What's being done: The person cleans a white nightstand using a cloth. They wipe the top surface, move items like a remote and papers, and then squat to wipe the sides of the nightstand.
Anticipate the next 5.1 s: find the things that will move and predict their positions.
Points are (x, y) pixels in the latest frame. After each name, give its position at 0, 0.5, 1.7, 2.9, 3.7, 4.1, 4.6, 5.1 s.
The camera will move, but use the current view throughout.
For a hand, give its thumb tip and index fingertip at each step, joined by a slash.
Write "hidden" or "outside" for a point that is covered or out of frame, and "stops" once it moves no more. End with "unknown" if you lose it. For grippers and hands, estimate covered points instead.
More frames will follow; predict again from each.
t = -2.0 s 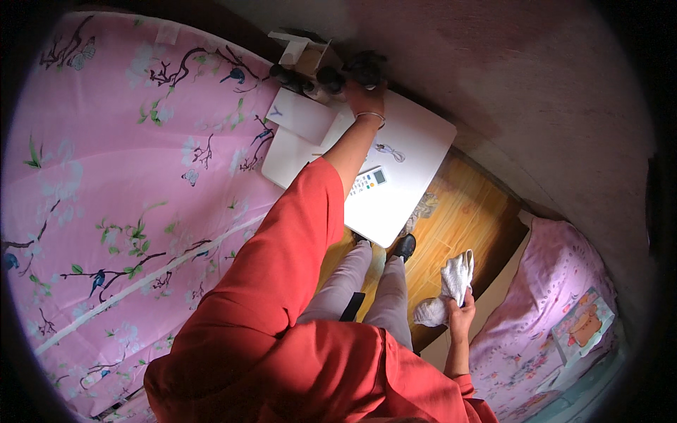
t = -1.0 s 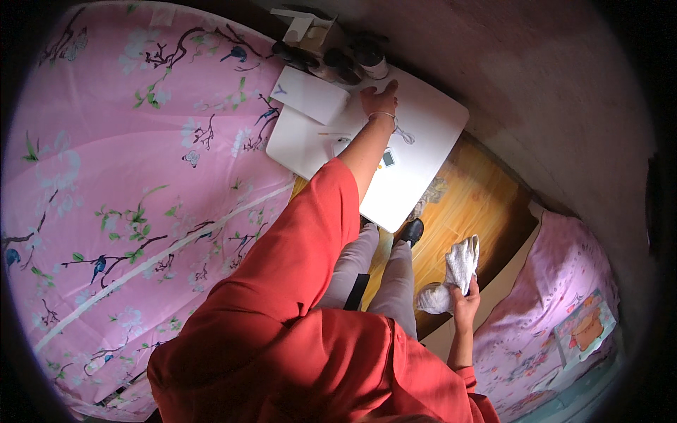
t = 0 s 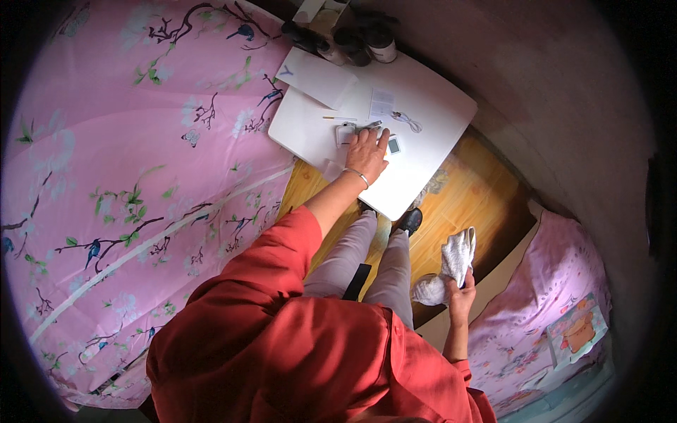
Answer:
white cleaning cloth: (454, 262) (451, 241) (445, 215) (439, 259) stops
white remote control: (385, 147) (386, 179) (370, 218) (305, 61) stops
thin wooden stick: (338, 117) (338, 117) (338, 117) (343, 119) (297, 82) hidden hidden hidden
left hand: (387, 158)/(386, 131) (386, 151)/(406, 157) (370, 187)/(388, 193) (328, 128)/(329, 120) (286, 87)/(287, 83) (296, 82)/(298, 74) (299, 89)/(299, 77) (300, 91)/(301, 86)
right hand: (450, 281)/(460, 266) (443, 272)/(457, 251) (447, 214)/(458, 202) (439, 269)/(451, 258) stops

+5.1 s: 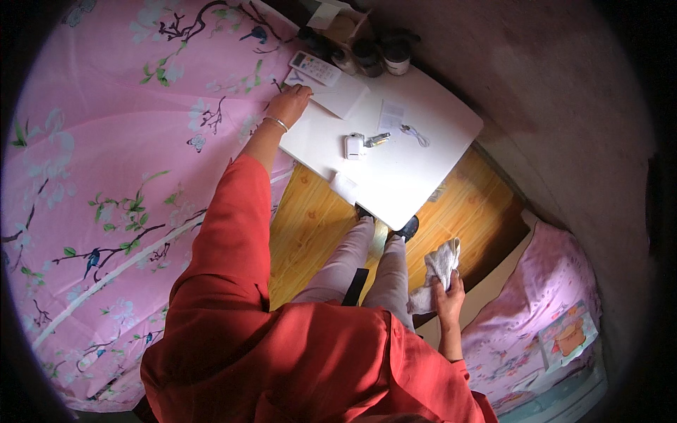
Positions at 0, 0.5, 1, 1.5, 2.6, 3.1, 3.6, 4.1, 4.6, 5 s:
thin wooden stick: hidden (407, 146) (411, 188) (434, 151) (439, 123) stops
coiled white cable: (414, 134) (414, 134) (414, 134) (414, 134) (415, 142) (345, 89) stops
small printed paper leaflet: (391, 115) (391, 115) (391, 115) (391, 115) (391, 115) (391, 115) (396, 113) (394, 131) (318, 120) (301, 88)
left hand: (307, 97)/(308, 92) (398, 163)/(396, 162) (403, 200)/(400, 198) (427, 165)/(425, 163) (400, 137)/(403, 129) (339, 107)/(329, 94) (403, 123)/(376, 108) (396, 131)/(399, 127) (325, 116)/(323, 119) (293, 87)/(298, 91)

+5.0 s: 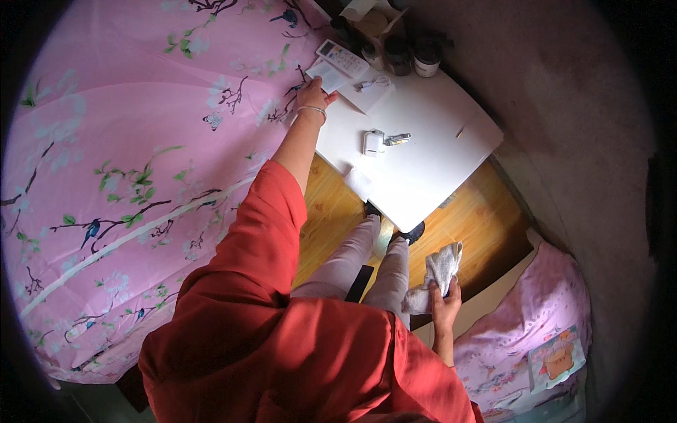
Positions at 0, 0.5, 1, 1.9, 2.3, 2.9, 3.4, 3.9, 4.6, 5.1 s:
white charger block: (373, 143) (373, 143) (376, 141) (360, 102) (367, 90) stops
small metal clip: (378, 132) (378, 132) (378, 132) (378, 132) (378, 132) (377, 131) (341, 93) (351, 78) hidden hidden
white tissue paper: (359, 181) (359, 181) (359, 181) (359, 181) (359, 181) (359, 181) (359, 181) (362, 183) (362, 76) (361, 74)
left hand: (318, 75)/(322, 79) (323, 68)/(313, 66) (380, 158)/(367, 128) (364, 117)/(362, 90) (366, 103)/(379, 85) (373, 142)/(378, 132) (346, 99)/(340, 83) (352, 187)/(370, 174) (363, 89)/(351, 62) (399, 148)/(399, 135)

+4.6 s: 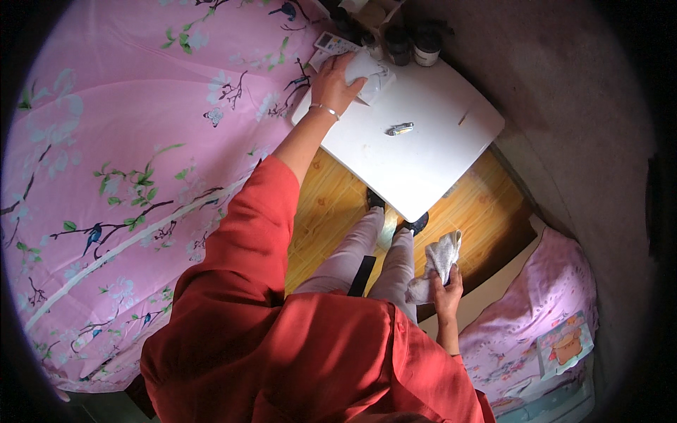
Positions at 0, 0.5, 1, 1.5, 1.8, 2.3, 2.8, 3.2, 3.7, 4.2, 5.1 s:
white cleaning cloth: (441, 259) (442, 263) (436, 223) (413, 141) (349, 162) (420, 163) (403, 170) (326, 134) (298, 145) (332, 128) (352, 154)
silver nail clipper: (400, 129) (405, 127) (362, 174) (334, 255) (322, 265) (312, 268) (310, 265) (303, 263) (303, 266) (305, 264) (305, 260)
left hand: (364, 80)/(351, 54) (402, 138)/(401, 125) (359, 178)/(362, 175) (338, 262)/(340, 261) (325, 271)/(325, 273) (317, 275)/(316, 276) (314, 271)/(313, 272) (308, 271)/(308, 272) (308, 274)/(307, 274) (310, 271)/(309, 273) (310, 266)/(308, 268)
right hand: (435, 274)/(448, 264) (436, 278)/(449, 269) (440, 236)/(446, 220) (408, 145)/(429, 124) (344, 176)/(352, 153) (406, 166)/(423, 149) (390, 183)/(405, 166) (331, 140)/(346, 119) (298, 151)/(305, 134) (345, 143)/(347, 118) (365, 184)/(367, 158)

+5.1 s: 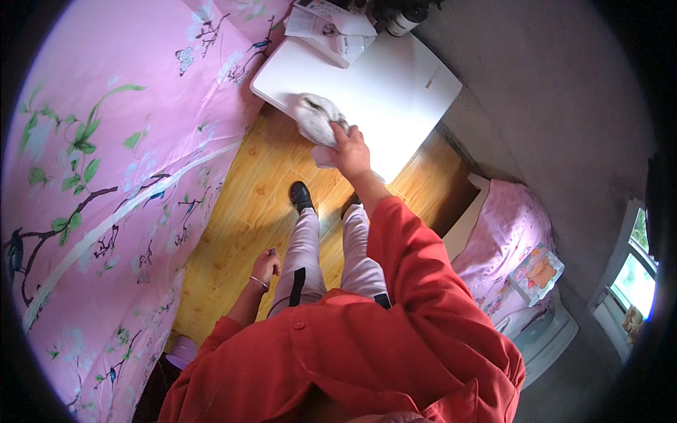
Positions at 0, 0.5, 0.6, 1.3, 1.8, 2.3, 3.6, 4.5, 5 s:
white cleaning cloth: (318, 122) (416, 225) (421, 234) (372, 123) (409, 253) (298, 92) (396, 252) (366, 223) (286, 263)
silver nail clipper: (271, 253) (274, 249) (269, 247) (280, 225) (284, 197) (263, 201) (272, 31) hidden hidden
left hand: (276, 258)/(276, 261) (279, 252)/(278, 256) (276, 249)/(275, 254) (279, 223)/(283, 226) (286, 201)/(285, 200) (262, 198)/(264, 201) (287, 43)/(287, 39) (364, 202)/(368, 204) (269, 249)/(276, 250)
right hand: (333, 152)/(335, 124) (422, 210)/(430, 214) (430, 225)/(438, 223) (379, 140)/(387, 117) (413, 247)/(418, 236) (315, 111)/(318, 89) (401, 266)/(409, 251) (381, 223)/(383, 205) (418, 83)/(424, 89)

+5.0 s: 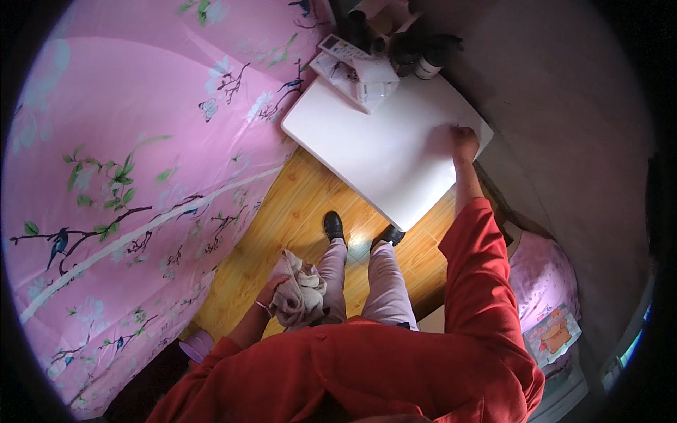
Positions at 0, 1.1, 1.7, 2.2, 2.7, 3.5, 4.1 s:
white cleaning cloth: (297, 290) (287, 295) (275, 280) (273, 292) (327, 331) (299, 354) (310, 355)
thin wooden stick: (457, 126) (382, 135) (359, 118) hidden hidden hidden hidden
checkered cartoon gift bag: (553, 335) (553, 335) (553, 335) (553, 335) (552, 330) (476, 260) (436, 118)
left hand: (284, 275)/(291, 276) (270, 281)/(282, 281) (264, 264)/(275, 265) (281, 265)/(294, 264) (303, 322)/(316, 313) (279, 355)/(290, 347) (295, 350)/(301, 343)
right hand: (449, 127)/(455, 133) (397, 145)/(401, 143) (450, 289)/(457, 283) (518, 352)/(526, 361) (534, 341)/(530, 342) (524, 278)/(527, 272) (485, 201)/(485, 185)

